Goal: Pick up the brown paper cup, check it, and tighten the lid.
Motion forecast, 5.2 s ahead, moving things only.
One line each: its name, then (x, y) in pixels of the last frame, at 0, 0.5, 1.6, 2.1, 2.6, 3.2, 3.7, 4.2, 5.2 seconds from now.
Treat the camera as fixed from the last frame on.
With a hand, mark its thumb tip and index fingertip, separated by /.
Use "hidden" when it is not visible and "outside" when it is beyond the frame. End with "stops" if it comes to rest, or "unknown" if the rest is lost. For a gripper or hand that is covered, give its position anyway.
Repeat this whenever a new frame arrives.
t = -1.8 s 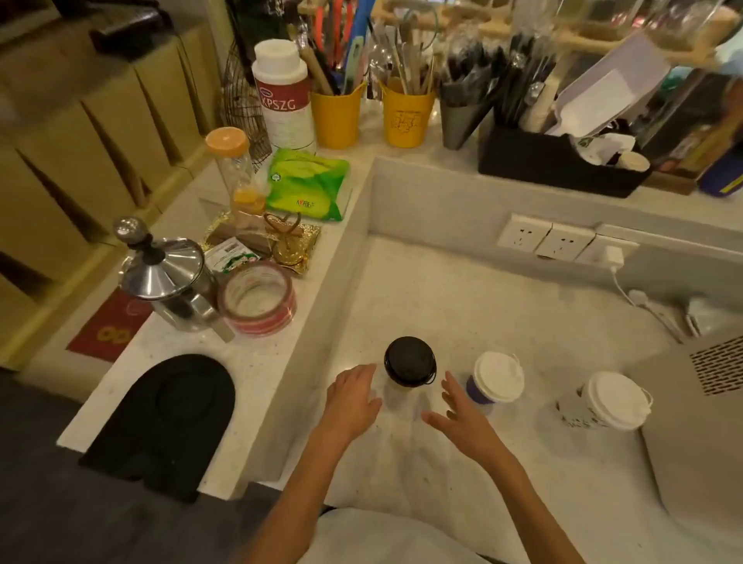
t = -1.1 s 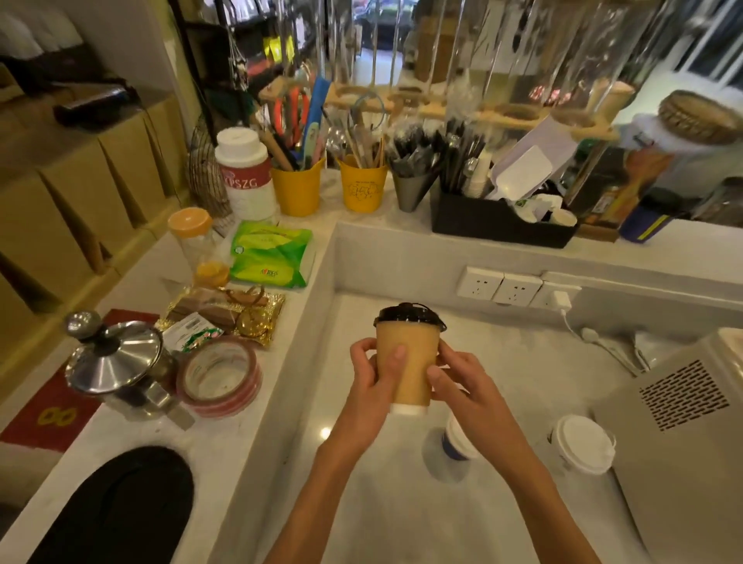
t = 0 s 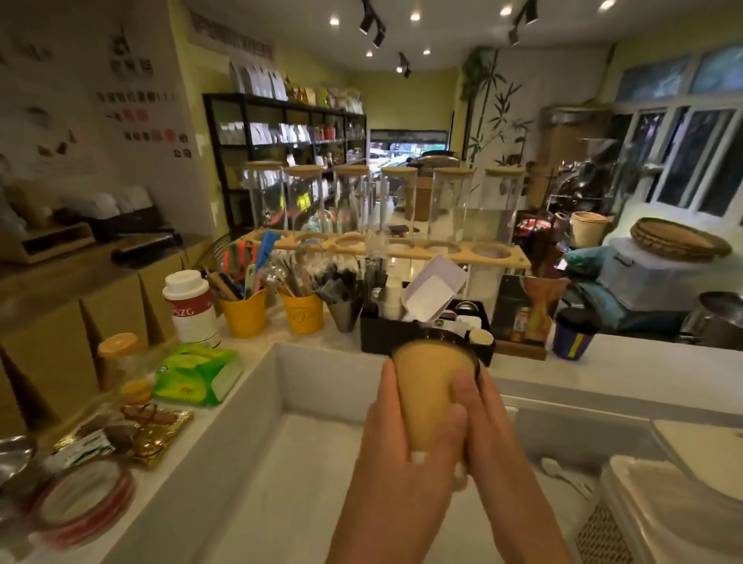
brown paper cup with black lid: (433, 395) (478, 412) (459, 416) (444, 423) (433, 412) (425, 426) (404, 418) (393, 420) (410, 421)
left hand: (458, 399)/(387, 342) (518, 411)/(457, 378) (482, 464)/(430, 383) (473, 450)/(420, 391) (469, 430)/(395, 380) (474, 474)/(406, 382) (422, 443)/(376, 392) (456, 445)/(358, 393) (476, 449)/(381, 393)
right hand: (463, 369)/(457, 348) (520, 384)/(499, 391) (446, 446)/(514, 363) (431, 482)/(457, 377) (417, 469)/(469, 366) (426, 465)/(447, 389) (451, 441)/(447, 406) (510, 431)/(485, 404) (530, 442)/(503, 412)

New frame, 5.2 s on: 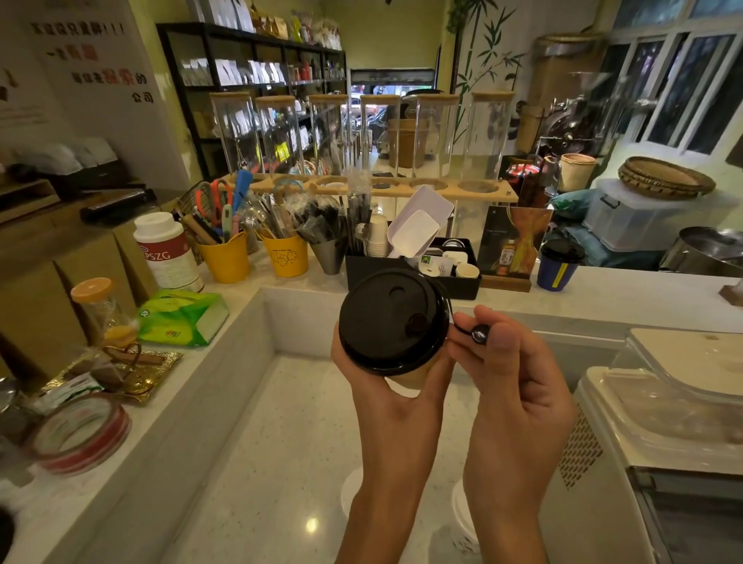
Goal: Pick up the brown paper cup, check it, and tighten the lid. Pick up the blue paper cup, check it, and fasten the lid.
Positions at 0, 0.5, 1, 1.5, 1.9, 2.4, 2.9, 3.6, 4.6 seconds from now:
brown paper cup with black lid: (395, 330) (413, 335) (424, 344) (465, 398) (451, 411) (408, 411) (286, 504) (272, 474) (267, 476)
blue paper cup with white lid: (351, 493) (351, 493) (351, 493) (351, 493) (351, 493) (351, 493) (351, 493) (351, 493) (372, 357)
left hand: (460, 352)/(364, 303) (445, 360)/(368, 301) (462, 372)/(383, 298) (516, 412)/(444, 346) (510, 418)/(434, 356) (456, 391)/(398, 347) (313, 531)/(280, 473) (278, 508)/(251, 480) (371, 351)/(357, 340)
right hand: (514, 326)/(488, 305) (506, 326)/(482, 314) (501, 318)/(478, 315) (536, 312)/(497, 332) (510, 308)/(484, 339) (491, 306)/(446, 314) (296, 510)/(299, 490) (267, 476)/(294, 455) (407, 360)/(401, 331)

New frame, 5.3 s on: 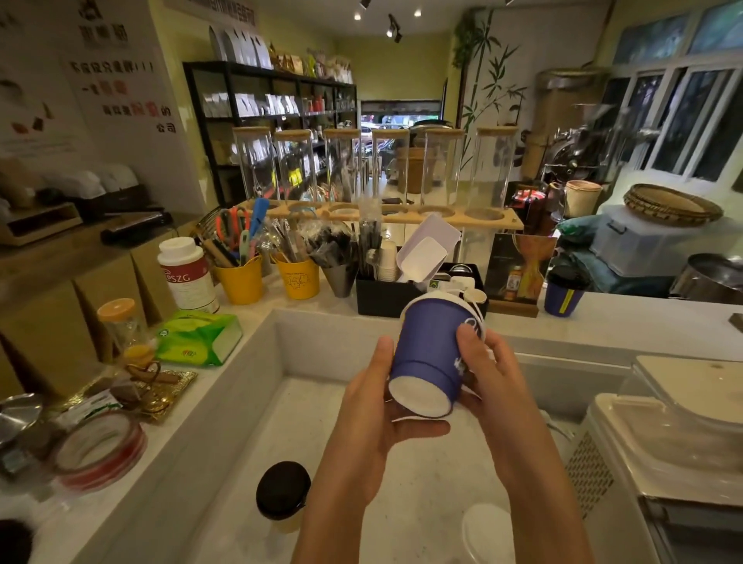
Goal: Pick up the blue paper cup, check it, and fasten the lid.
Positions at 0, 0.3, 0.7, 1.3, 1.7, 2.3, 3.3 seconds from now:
blue paper cup with white lid: (433, 354) (445, 346) (434, 354) (417, 362) (412, 353) (406, 347) (419, 383)
left hand: (398, 343)/(425, 356) (425, 345)/(451, 351) (420, 355)/(439, 359) (414, 358)/(439, 375) (394, 342)/(463, 378) (423, 355)/(431, 353) (438, 450)/(402, 342)
right hand: (464, 327)/(458, 321) (473, 325)/(477, 297) (461, 335)/(465, 304) (443, 332)/(439, 321) (440, 332)/(435, 317) (443, 336)/(430, 315) (442, 407)/(448, 329)

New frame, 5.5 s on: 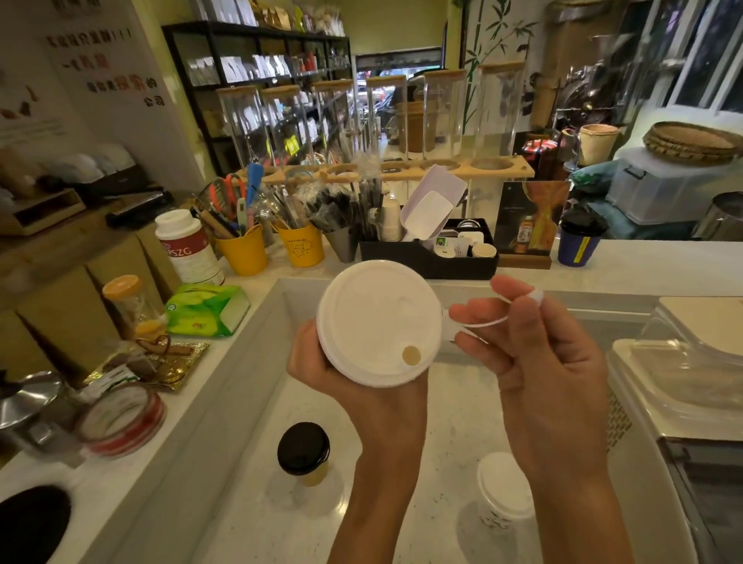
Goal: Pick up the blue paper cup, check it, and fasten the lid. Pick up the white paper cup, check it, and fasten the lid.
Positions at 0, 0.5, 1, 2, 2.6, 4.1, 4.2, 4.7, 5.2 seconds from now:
blue paper cup with white lid: hidden (406, 316) (429, 320) (483, 336) (501, 360) (377, 463) (378, 463) (370, 451) (370, 451)
white jasmine-print paper cup with white lid: (503, 492) (503, 492) (503, 492) (503, 492) (503, 492) (503, 492) (503, 492) (503, 492) (501, 345)
right hand: (534, 298)/(495, 272) (486, 313)/(476, 271) (450, 330)/(450, 301) (571, 287)/(507, 295) (613, 277)/(520, 314) (378, 490)/(395, 444) (382, 498)/(402, 448) (551, 553)/(558, 515) (512, 343)/(528, 302)

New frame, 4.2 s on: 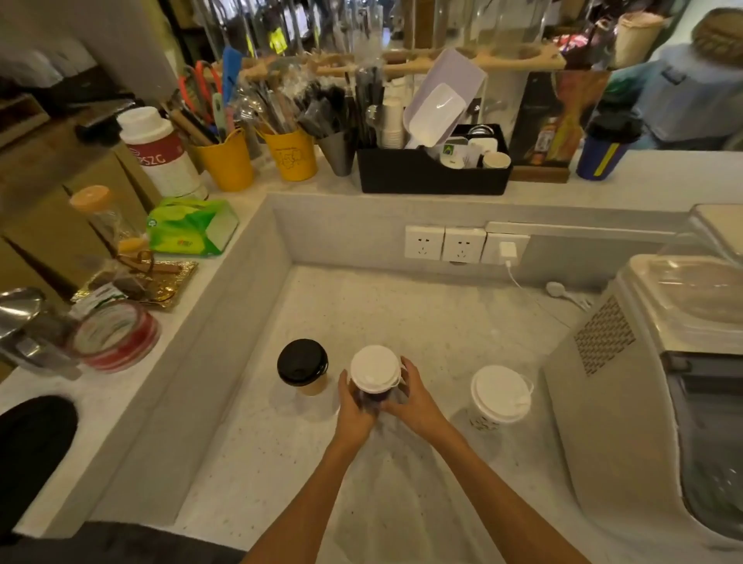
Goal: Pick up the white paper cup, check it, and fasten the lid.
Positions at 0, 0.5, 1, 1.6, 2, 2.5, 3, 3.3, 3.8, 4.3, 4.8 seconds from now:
white jasmine-print paper cup with white lid: (497, 399) (497, 399) (520, 249) (511, 195) (515, 191) (481, 203) (475, 207) (490, 185) (495, 193) (460, 212) (427, 200)
left hand: (380, 403)/(349, 371) (471, 440)/(464, 398) (487, 211)/(518, 227) (455, 189)/(453, 174) (502, 193)/(470, 150) (501, 221)/(425, 173) (487, 229)/(420, 177) (499, 211)/(417, 162) (531, 267)/(430, 174) (469, 245)/(398, 206) (474, 227)/(366, 180)
right hand: (378, 405)/(398, 362) (533, 449)/(543, 419) (527, 252)/(550, 206) (512, 192)/(477, 202) (525, 179)/(478, 200) (506, 183)/(473, 208) (497, 204)/(491, 156) (460, 273)/(516, 152) (544, 203)/(532, 156) (494, 254)/(490, 236) (605, 176)/(551, 182)

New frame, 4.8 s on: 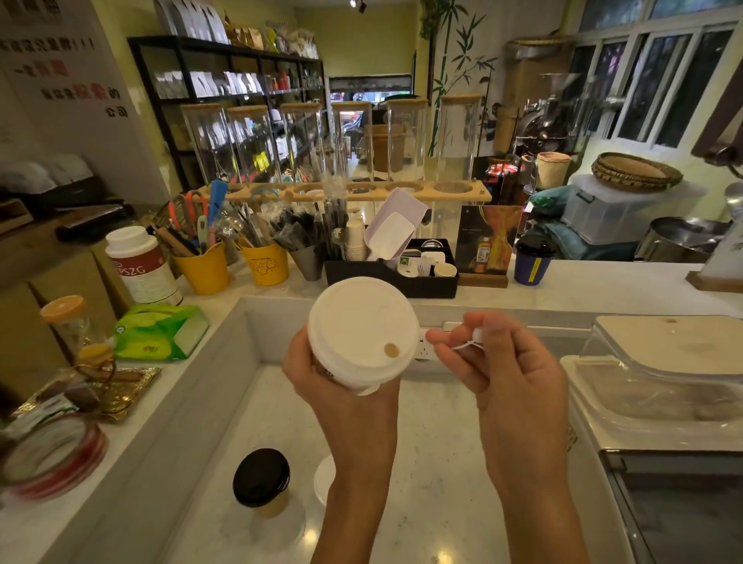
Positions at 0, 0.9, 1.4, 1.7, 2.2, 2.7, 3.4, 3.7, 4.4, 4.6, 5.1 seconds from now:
white jasmine-print paper cup with white lid: (361, 337) (390, 339) (430, 363) (434, 364) (425, 358) (447, 364) (398, 357) (407, 360) (424, 391) (426, 376) (344, 380)
left hand: (414, 344)/(320, 311) (419, 363)/(351, 322) (472, 391)/(390, 330) (477, 404)/(391, 333) (473, 393)/(387, 318) (492, 401)/(407, 320) (455, 399)/(369, 317) (466, 402)/(372, 320) (496, 432)/(403, 344) (498, 424)/(406, 326) (395, 371)/(335, 331)
right hand: (496, 314)/(461, 315) (434, 336)/(434, 328) (485, 319)/(463, 326) (487, 319)/(462, 324) (473, 320)/(467, 298) (501, 308)/(485, 311) (434, 305)/(430, 310) (449, 302)/(433, 311) (489, 317)/(444, 332) (451, 338)/(439, 314) (366, 360)/(387, 298)

